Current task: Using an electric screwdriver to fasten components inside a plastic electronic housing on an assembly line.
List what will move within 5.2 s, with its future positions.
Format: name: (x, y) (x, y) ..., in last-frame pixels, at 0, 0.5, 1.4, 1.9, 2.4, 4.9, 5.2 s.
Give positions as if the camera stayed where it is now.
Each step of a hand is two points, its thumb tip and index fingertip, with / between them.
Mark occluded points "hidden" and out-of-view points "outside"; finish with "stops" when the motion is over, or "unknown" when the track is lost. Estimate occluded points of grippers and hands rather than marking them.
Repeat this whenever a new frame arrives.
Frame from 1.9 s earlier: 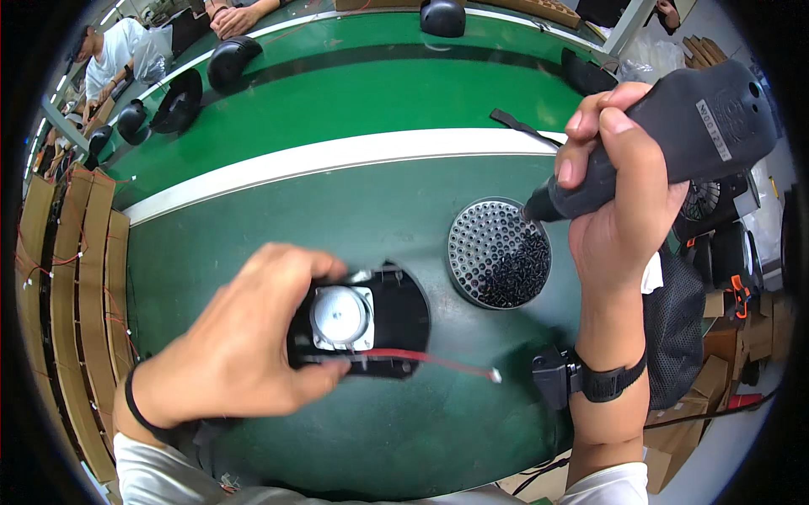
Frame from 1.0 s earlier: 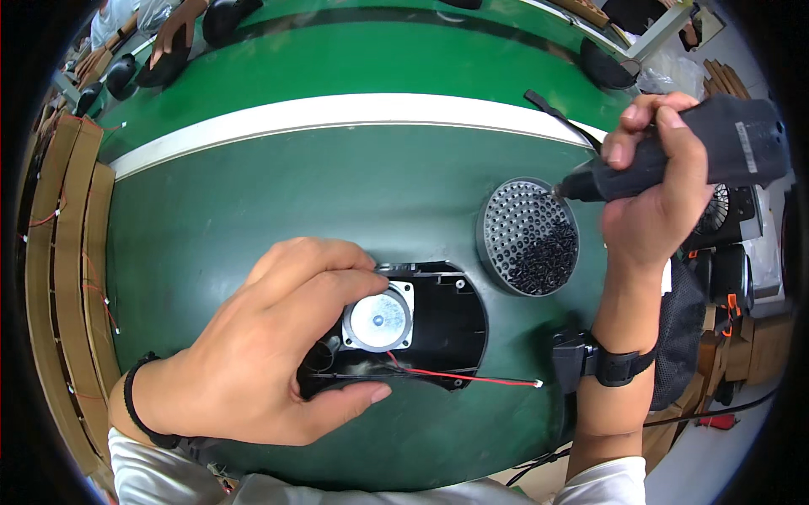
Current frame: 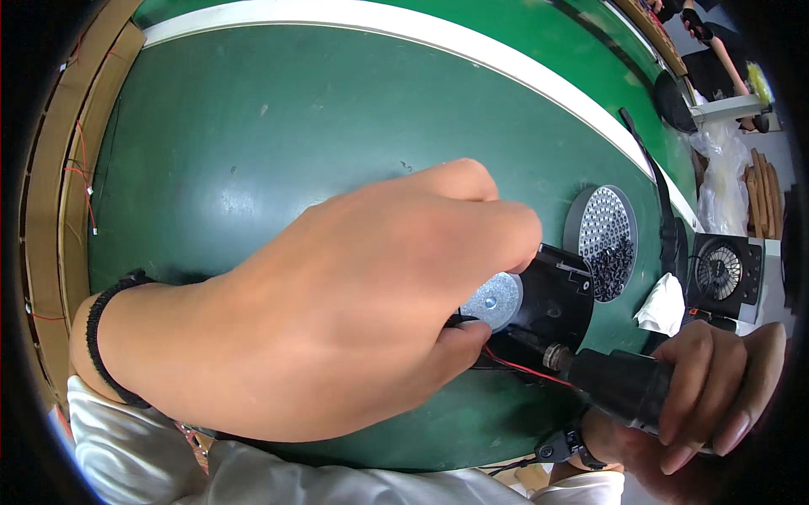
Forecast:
black electric screwdriver: (664, 398) (653, 391) (636, 412) (639, 410) hidden (654, 402) (649, 388)
black plastic housing with speaker: (506, 307) (515, 309) (517, 306) (505, 298) (496, 305) (490, 267) (509, 264)
left hand: (441, 325)/(499, 264) (441, 326)/(498, 267) (451, 326)/(497, 280) (459, 323)/(491, 272) (457, 335)/(491, 266) (404, 330)/(485, 274) (381, 328)/(455, 270)

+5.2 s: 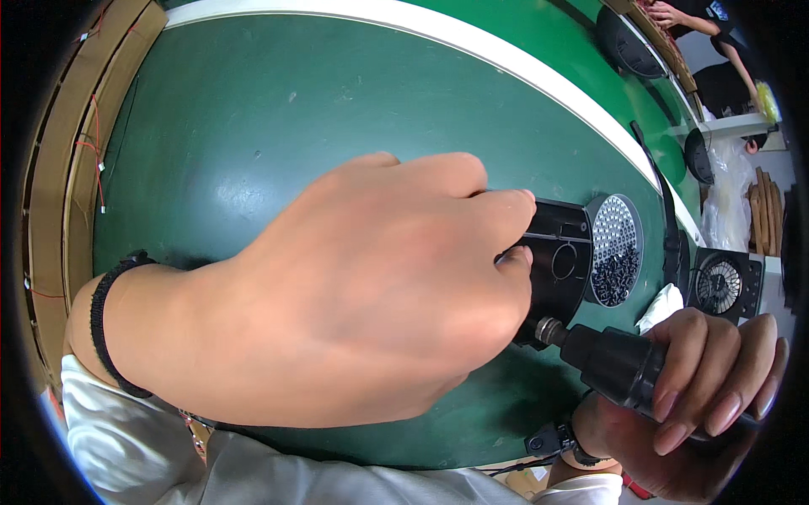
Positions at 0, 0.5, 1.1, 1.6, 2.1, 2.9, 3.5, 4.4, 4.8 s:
black electric screwdriver: (657, 379) (640, 383) (651, 427) (763, 370) (766, 345) (762, 314) (749, 257) (740, 312) (697, 381)
black plastic housing with speaker: (521, 265) (538, 262) (523, 250) (554, 145) outside hidden hidden hidden hidden
black plastic housing with speaker: (627, 45) (627, 45) (627, 45) (627, 45) (627, 45) (679, 52) (445, 252) (470, 285) (497, 298)
left hand: (399, 319)/(477, 264) (416, 321)/(481, 271) (425, 320)/(491, 261) (437, 230)/(495, 138) outside (558, 17)/outside (440, 309)/(520, 238) (433, 337)/(501, 279) (449, 343)/(516, 276)

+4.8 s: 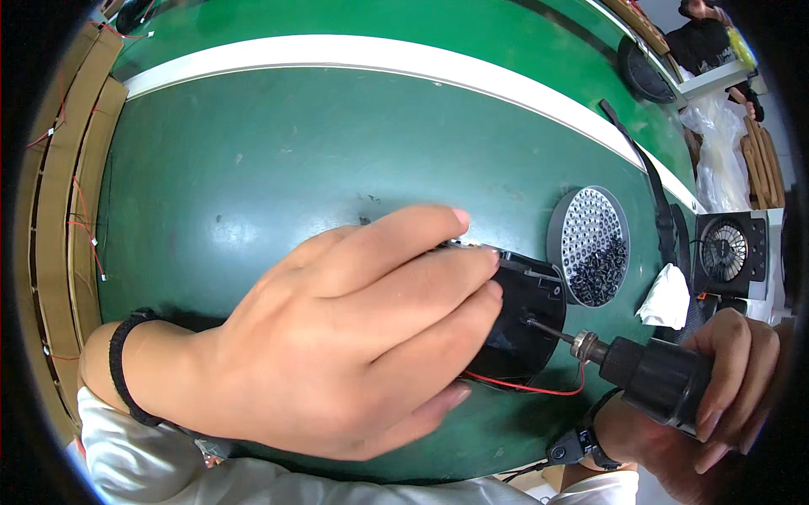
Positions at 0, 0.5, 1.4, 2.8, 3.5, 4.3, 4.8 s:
black electric screwdriver: (689, 389) (659, 406) (629, 407) (567, 458) (578, 454) (572, 450) (583, 437)
black plastic housing with speaker: (480, 313) (463, 323) (468, 328) (489, 325) (486, 321) stops
left hand: (416, 372)/(470, 303) (391, 345)/(457, 291) (436, 358)/(507, 302) (417, 341)/(457, 294) (422, 343)/(453, 295) (424, 342)/(464, 295) (421, 340)/(466, 294)

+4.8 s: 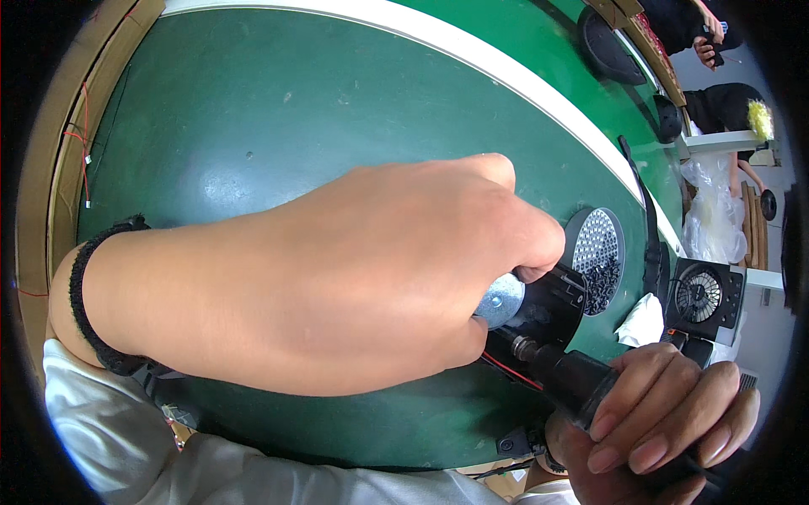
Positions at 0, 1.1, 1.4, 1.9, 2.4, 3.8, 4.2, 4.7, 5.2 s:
black electric screwdriver: (613, 410) (612, 412) (610, 415) (731, 320) (733, 273) (724, 372) (639, 426) (620, 410) (617, 422)
black plastic housing with speaker: (509, 309) (510, 308) (506, 304) (473, 283) (432, 278) (474, 294) (481, 291) (494, 285) (501, 282)
left hand: (451, 319)/(500, 280) (459, 319)/(501, 280) (457, 315)/(497, 275) (410, 291)/(489, 199) (375, 297)/(434, 245) (405, 351)/(476, 275) (389, 358)/(459, 292) (398, 357)/(455, 294) (407, 351)/(456, 289)

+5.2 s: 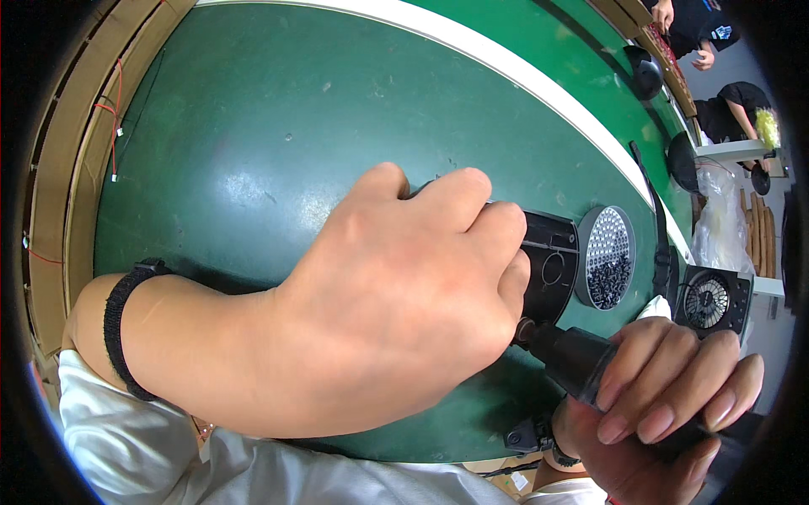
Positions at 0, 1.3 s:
black electric screwdriver: (632, 389) (768, 361)
black plastic housing with speaker: (518, 269) (471, 265)
left hand: (427, 335)/(477, 274) (432, 325)/(488, 254)

